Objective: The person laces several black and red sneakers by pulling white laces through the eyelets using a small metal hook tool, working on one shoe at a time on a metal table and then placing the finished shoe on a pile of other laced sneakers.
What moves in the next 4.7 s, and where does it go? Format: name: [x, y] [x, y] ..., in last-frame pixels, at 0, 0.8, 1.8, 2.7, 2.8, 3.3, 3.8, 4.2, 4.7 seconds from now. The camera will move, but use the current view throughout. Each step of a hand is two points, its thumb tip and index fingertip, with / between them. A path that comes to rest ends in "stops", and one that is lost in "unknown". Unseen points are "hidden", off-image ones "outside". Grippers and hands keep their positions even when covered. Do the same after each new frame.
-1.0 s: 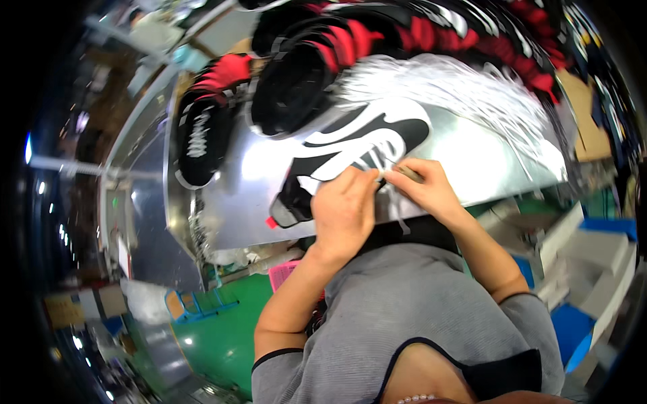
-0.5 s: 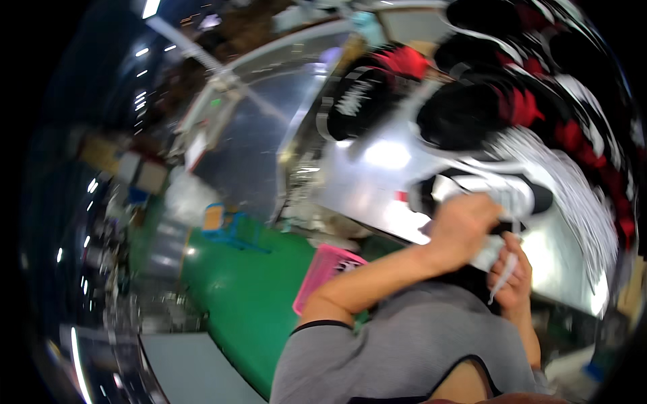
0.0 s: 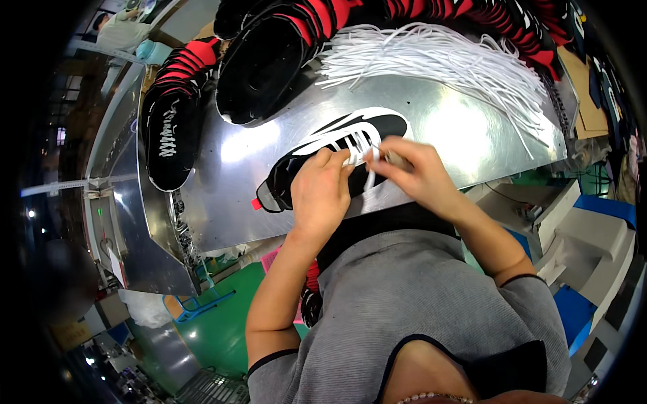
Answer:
black and white sneaker upper: [334, 154] [333, 158] [335, 170] [345, 177] [338, 178] [338, 181] [334, 179] [336, 174] [335, 174]
white shoelace: [360, 149] [358, 143] [362, 175] [370, 170] [366, 169] [355, 180] [359, 180] [358, 176] [356, 171]
small metal hook tool: [392, 159] [390, 166] [436, 138] [414, 122] [411, 120] [360, 146] [379, 163] [374, 152] [368, 140]
left hand: [349, 167]/[347, 156] [353, 167]/[341, 159] [346, 196]/[344, 194] [358, 198]/[357, 189] [359, 197]/[355, 179] [341, 168]/[322, 156] [343, 176]/[325, 159] [342, 176]/[329, 153] [341, 173]/[325, 150]
right hand: [373, 171]/[371, 161] [380, 168]/[384, 158] [409, 167]/[410, 153] [446, 53]/[424, 44] [402, 125]/[390, 115] [345, 159]/[346, 158] [370, 167]/[372, 163] [344, 172]/[345, 157] [361, 147]/[360, 135]

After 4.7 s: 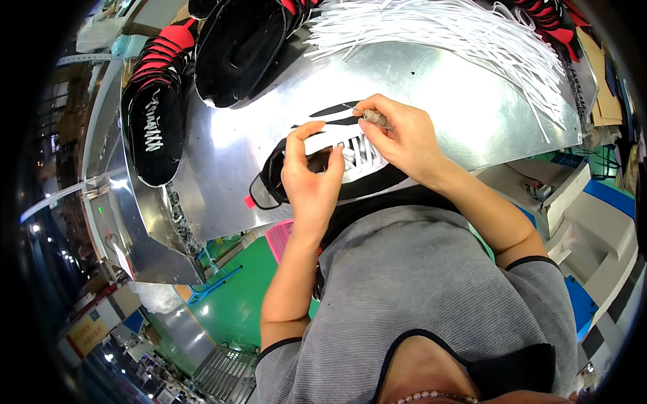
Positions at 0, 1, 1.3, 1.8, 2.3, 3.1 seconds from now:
black and white sneaker upper: [336, 156] [340, 145] [336, 156] [351, 145] [353, 140] [362, 149]
white shoelace: [359, 151] [351, 140] [356, 157] [376, 135] [378, 130] [388, 132]
small metal hook tool: [372, 117] [384, 231] [384, 182] [401, 160] [400, 156] [423, 116]
left hand: [342, 155]/[323, 130] [326, 127]/[324, 116] [324, 167]/[304, 139] [354, 176]/[345, 163] [368, 161]/[351, 151] [373, 176]/[370, 155]
right hand: [363, 125]/[362, 111] [365, 228]/[358, 224] [365, 196]/[359, 187] [376, 161]/[381, 163] [387, 160]/[394, 146] [404, 127]/[400, 116]

